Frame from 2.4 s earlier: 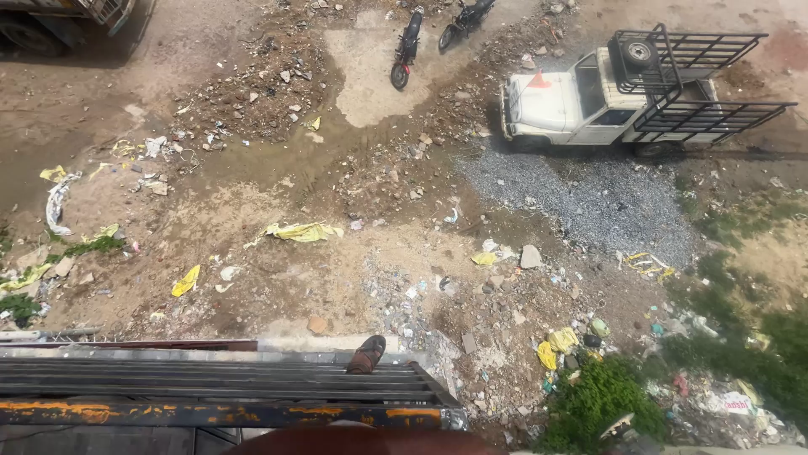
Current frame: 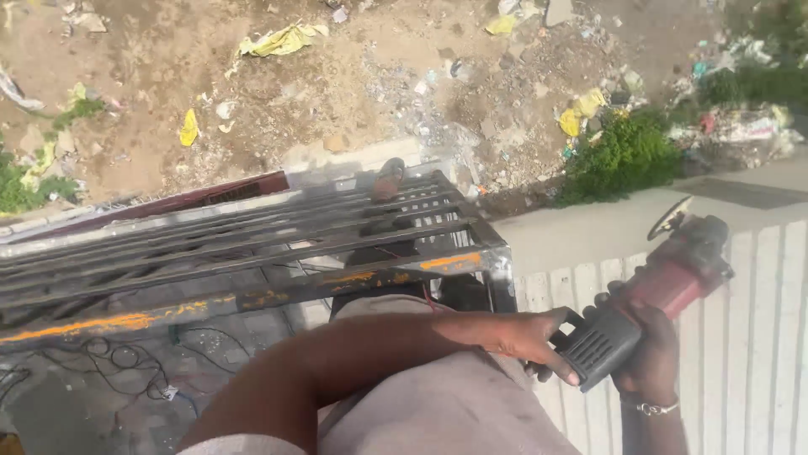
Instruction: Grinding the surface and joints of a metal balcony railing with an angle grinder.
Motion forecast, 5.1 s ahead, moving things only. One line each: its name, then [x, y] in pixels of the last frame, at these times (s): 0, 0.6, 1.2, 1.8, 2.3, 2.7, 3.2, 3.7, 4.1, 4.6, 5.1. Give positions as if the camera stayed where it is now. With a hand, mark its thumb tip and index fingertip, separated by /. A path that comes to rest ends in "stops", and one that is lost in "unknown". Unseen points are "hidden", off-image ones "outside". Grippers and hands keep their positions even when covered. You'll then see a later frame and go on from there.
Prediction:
red and black angle grinder: [654, 293] [639, 324] [577, 305] [572, 306] [569, 307] [568, 307] [575, 302] [573, 307] [582, 306] [586, 305] [579, 304]
left hand: [573, 390]/[589, 340] [614, 397]/[598, 354] [607, 301]/[591, 313] [598, 307]/[584, 313] [595, 309]/[577, 316] [593, 308]/[571, 313] [599, 306]/[571, 313] [609, 304]/[587, 322] [610, 304]/[593, 332] [615, 296]/[601, 317] [615, 297]/[592, 321]
right hand: [647, 313]/[645, 285] [630, 333]/[630, 312] [565, 330]/[553, 311] [556, 329]/[546, 316] [553, 328]/[549, 317] [552, 327]/[549, 316] [555, 328]/[547, 320] [567, 332]/[548, 326] [580, 319]/[560, 318] [584, 322]/[558, 322] [582, 325]/[556, 328]

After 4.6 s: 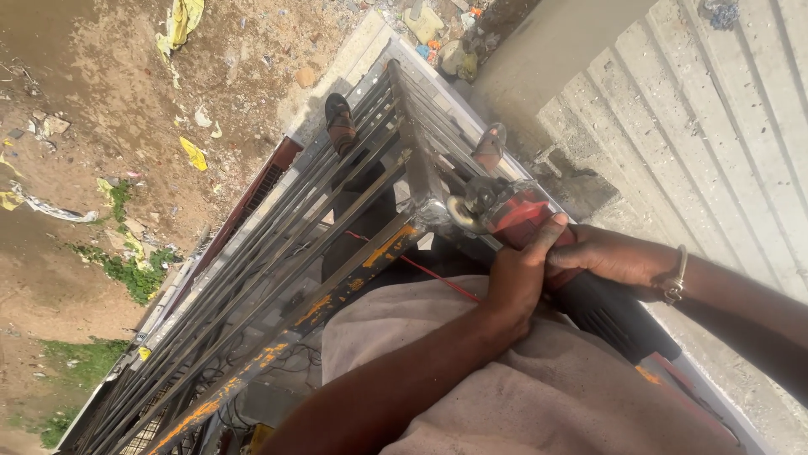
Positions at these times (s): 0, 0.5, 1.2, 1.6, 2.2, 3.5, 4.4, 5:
red and black angle grinder: [533, 229] [529, 226] [528, 223] [522, 223] [530, 231] [528, 218] [535, 248] [508, 272]
left hand: [550, 217]/[558, 231] [554, 214]/[555, 232] [547, 201]/[549, 219] [545, 205]/[546, 218] [554, 220]/[556, 234] [544, 211]/[552, 225] [552, 240]/[550, 247] [538, 272]/[533, 268]
right hand: [534, 256]/[521, 250] [537, 254]/[524, 253] [539, 247]/[523, 249] [531, 249]/[512, 242] [536, 254]/[523, 249] [529, 248]/[508, 234] [533, 285]/[524, 268] [495, 316]/[509, 299]

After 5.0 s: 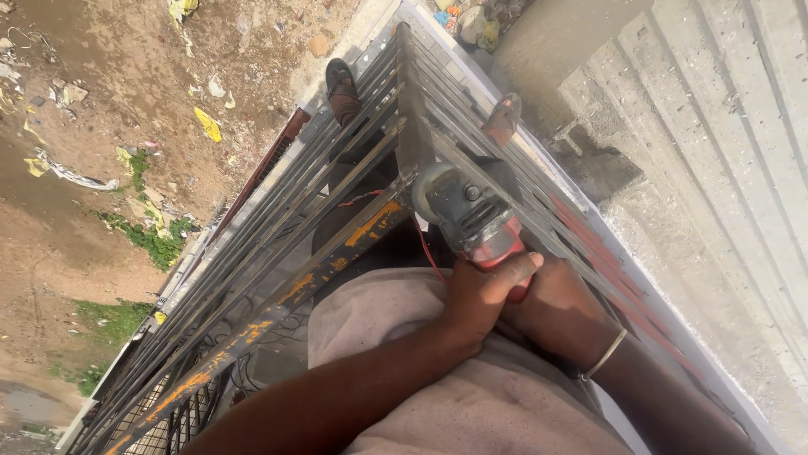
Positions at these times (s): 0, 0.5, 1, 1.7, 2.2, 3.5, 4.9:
red and black angle grinder: [502, 260] [502, 279] [516, 270] [522, 216] [530, 201] [530, 201] [527, 194]
left hand: [535, 263]/[531, 256] [527, 283]/[520, 256] [545, 273]/[537, 257] [564, 221]/[562, 221] [568, 194]/[572, 202] [567, 188]/[562, 197] [570, 183]/[569, 203]
right hand: [486, 309]/[503, 290] [480, 313]/[493, 271] [499, 315]/[524, 283] [524, 273]/[514, 236] [550, 242]/[532, 220] [541, 245]/[520, 223] [538, 240]/[525, 226]

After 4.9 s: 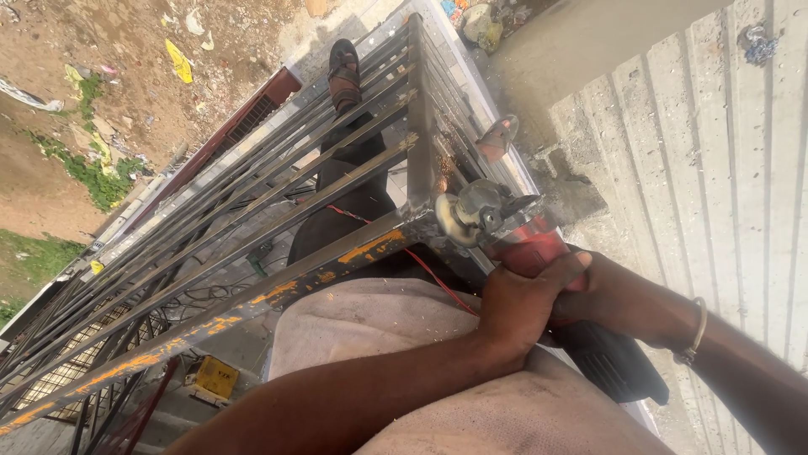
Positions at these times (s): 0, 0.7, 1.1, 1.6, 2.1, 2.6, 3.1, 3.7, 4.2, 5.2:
red and black angle grinder: [537, 257] [534, 260] [536, 257] [516, 256] [507, 254] [500, 264] [503, 255] [509, 252] [507, 246] [510, 244]
left hand: [584, 262]/[576, 276] [578, 262]/[572, 275] [579, 265]/[570, 275] [557, 258]/[543, 245] [549, 272]/[526, 254] [551, 278]/[517, 251] [546, 276]/[512, 254] [551, 280]/[524, 249] [544, 290]/[514, 260] [545, 278]/[523, 255]
right hand: [539, 304]/[525, 281] [534, 306]/[525, 287] [536, 308]/[526, 285] [502, 298]/[512, 273] [482, 295]/[493, 268] [478, 309]/[489, 271] [478, 300]/[487, 269] [485, 297]/[494, 266] [482, 307]/[490, 288] [479, 305]/[495, 272]

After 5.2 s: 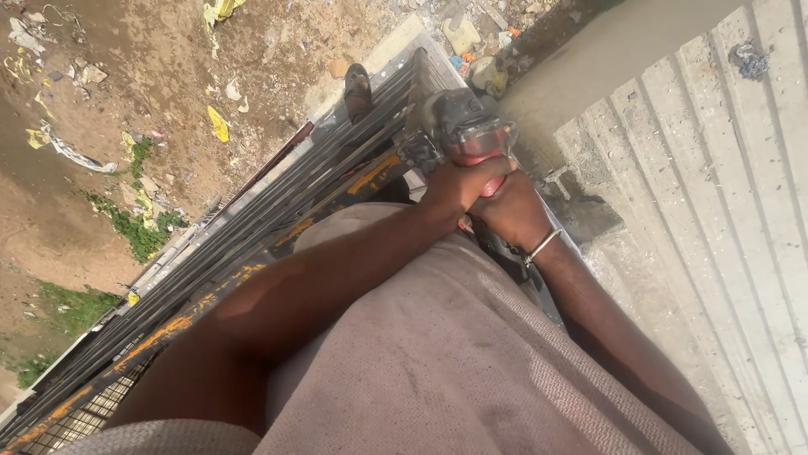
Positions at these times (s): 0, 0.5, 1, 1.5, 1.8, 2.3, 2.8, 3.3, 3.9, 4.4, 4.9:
red and black angle grinder: [480, 161] [484, 157] [483, 165] [476, 155] [478, 159] [481, 178] [481, 173] [457, 167] [430, 165] [388, 146] [391, 141]
left hand: [508, 177]/[495, 178] [510, 174]/[496, 175] [508, 183]/[489, 188] [508, 174]/[489, 179] [506, 180]/[491, 182] [511, 179]/[496, 175] [509, 174]/[491, 180] [483, 164]/[489, 167] [426, 143]/[458, 158] [383, 122]/[429, 134] [376, 133]/[432, 152]
right hand: [459, 213]/[473, 194] [462, 209]/[475, 190] [462, 216]/[470, 197] [460, 217]/[467, 202] [461, 218]/[471, 206] [470, 219]/[473, 197] [468, 217]/[475, 205] [446, 209]/[462, 185] [421, 200]/[449, 175] [382, 189]/[406, 164] [392, 196]/[415, 179]

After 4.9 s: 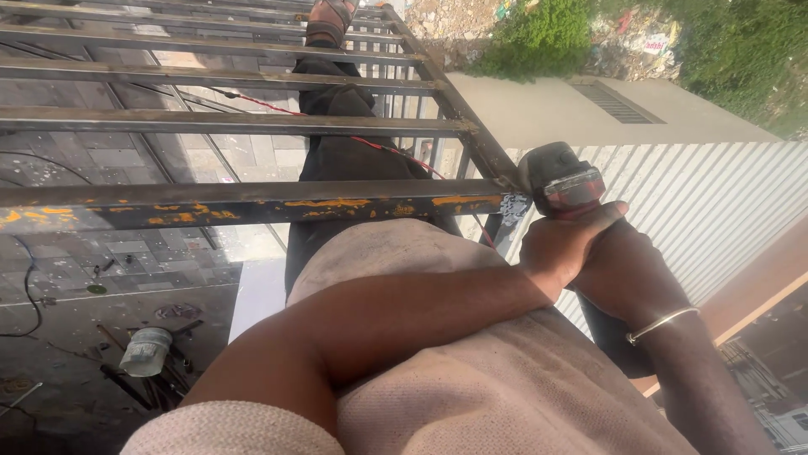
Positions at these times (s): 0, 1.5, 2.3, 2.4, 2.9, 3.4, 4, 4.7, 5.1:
red and black angle grinder: [581, 212] [561, 223] [571, 224] [568, 218] [559, 205] [561, 203] [553, 213] [555, 209] [549, 206]
left hand: [613, 216]/[592, 240] [601, 220]/[597, 234] [608, 221]/[590, 235] [605, 218]/[589, 239] [597, 203]/[581, 237] [599, 207]/[580, 239] [594, 206]/[581, 233] [592, 211]/[571, 235] [592, 203]/[571, 228]
right hand: [558, 266]/[574, 257] [538, 260]/[549, 254] [548, 264]/[565, 246] [546, 265]/[562, 248] [531, 255]/[554, 237] [533, 255]/[553, 241] [527, 258]/[544, 236] [529, 261]/[541, 246] [524, 251]/[542, 232]

